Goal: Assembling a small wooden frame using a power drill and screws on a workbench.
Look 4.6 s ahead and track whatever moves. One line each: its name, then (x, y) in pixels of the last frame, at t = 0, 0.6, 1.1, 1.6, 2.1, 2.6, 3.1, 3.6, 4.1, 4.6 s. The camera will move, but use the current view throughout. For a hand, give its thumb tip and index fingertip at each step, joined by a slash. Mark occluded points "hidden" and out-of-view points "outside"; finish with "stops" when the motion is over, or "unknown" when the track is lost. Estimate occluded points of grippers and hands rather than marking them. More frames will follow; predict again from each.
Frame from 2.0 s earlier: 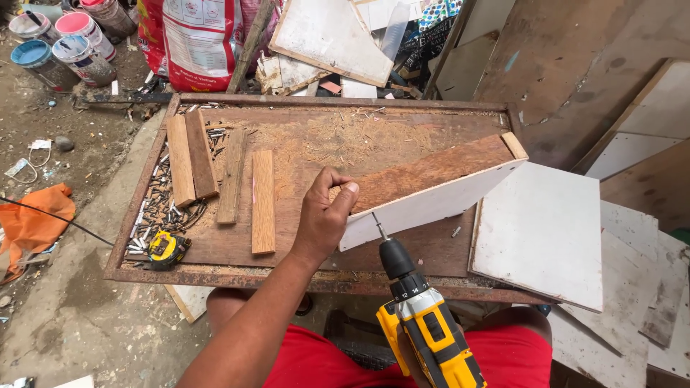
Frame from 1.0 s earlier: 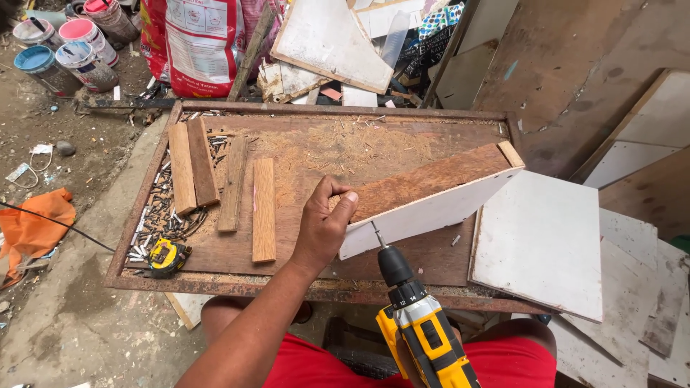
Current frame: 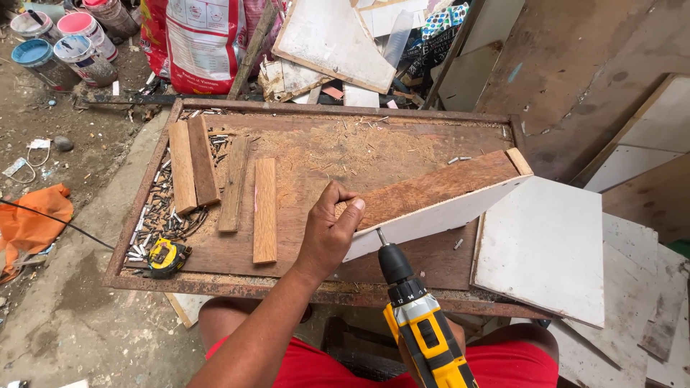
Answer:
wooden box frame with white panel: (431, 203) (431, 204) (438, 221) (439, 225) (453, 252) (428, 272) (384, 291) (382, 294) (402, 207) (402, 214)
yellow and black cordless drill: (424, 330) (449, 333) (545, 258) (528, 267) stops
left hand: (359, 202)/(358, 206) (349, 187)/(346, 206) (348, 234)/(355, 198) (315, 214)/(364, 212) (372, 229)/(380, 254) (355, 265)/(360, 276) (306, 314)/(300, 291) (306, 291)/(313, 303) (288, 217)/(301, 226) (273, 221)/(299, 228)
right hand: (343, 271)/(360, 267) (457, 290)/(448, 309) (533, 280)/(554, 250) (550, 215)/(546, 207) (546, 158)/(492, 158) (556, 218)/(507, 206) (485, 309)/(468, 303) (464, 299)/(452, 314) (524, 265)/(499, 232) (532, 231)/(501, 216)

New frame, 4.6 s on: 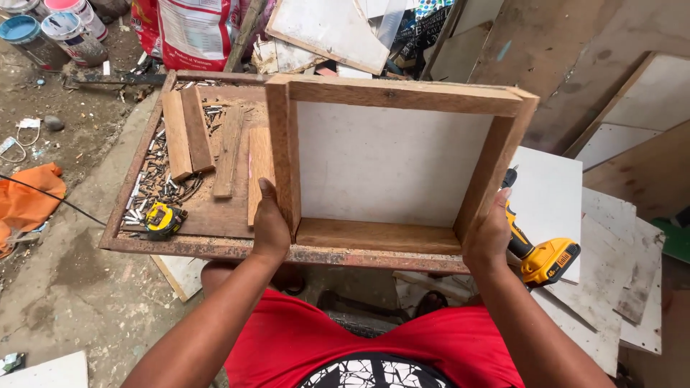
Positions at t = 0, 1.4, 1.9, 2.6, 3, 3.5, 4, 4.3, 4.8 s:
wooden box frame with white panel: (388, 167) (360, 215) stops
left hand: (263, 166)/(290, 182) (289, 204)/(296, 228) (335, 274)/(347, 253) (331, 261)/(341, 256) (347, 267)/(344, 256) (340, 264)/(346, 254) (360, 271)/(346, 252) (350, 271)/(345, 254) (350, 272)/(345, 253)
right hand: (510, 183)/(483, 174) (398, 259)/(397, 238) (385, 278)/(393, 267) stops

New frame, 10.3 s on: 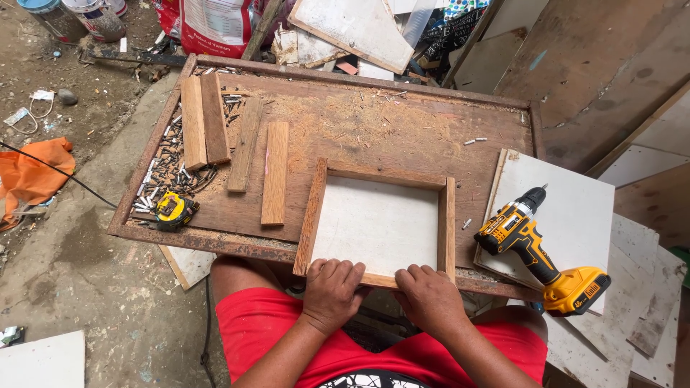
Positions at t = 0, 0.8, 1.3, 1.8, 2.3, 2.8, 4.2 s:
wooden box frame with white panel: (377, 224) (377, 224) (377, 225) (377, 224) (377, 224) (378, 224) (388, 248)
left hand: (361, 285)/(360, 267) (361, 284)/(360, 266) (359, 285)/(359, 266) (359, 285)/(359, 266) (361, 285)/(360, 266) (360, 284)/(359, 266) (397, 220)/(415, 224)
right hand: (395, 292)/(406, 286) (396, 292)/(406, 286) (396, 292)/(406, 285) (396, 292)/(406, 285) (396, 292)/(406, 286) (395, 292)/(406, 285) (393, 319)/(394, 292)

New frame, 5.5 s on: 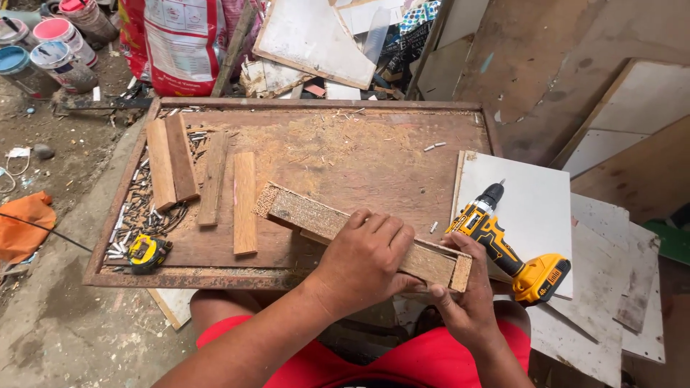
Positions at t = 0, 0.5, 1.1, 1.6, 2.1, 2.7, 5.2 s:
wooden box frame with white panel: (364, 241) (367, 222) (365, 226) (375, 214) (393, 182) (399, 181) (399, 181)
yellow and black cordless drill: (497, 242) (497, 242) (497, 242) (497, 242) (497, 242) (499, 241) (454, 334)
left hand: (421, 289)/(405, 235) (416, 250)/(422, 208) (417, 248)/(395, 210) (366, 314)/(355, 304) (183, 230)/(186, 224) (182, 216)/(176, 216) (389, 253)/(386, 229)
right hand: (436, 286)/(456, 234) (447, 254)/(463, 222) (440, 260)/(456, 233) (416, 256)/(444, 234) (429, 231)/(462, 206) (491, 263)/(504, 227) (455, 329)/(445, 317)

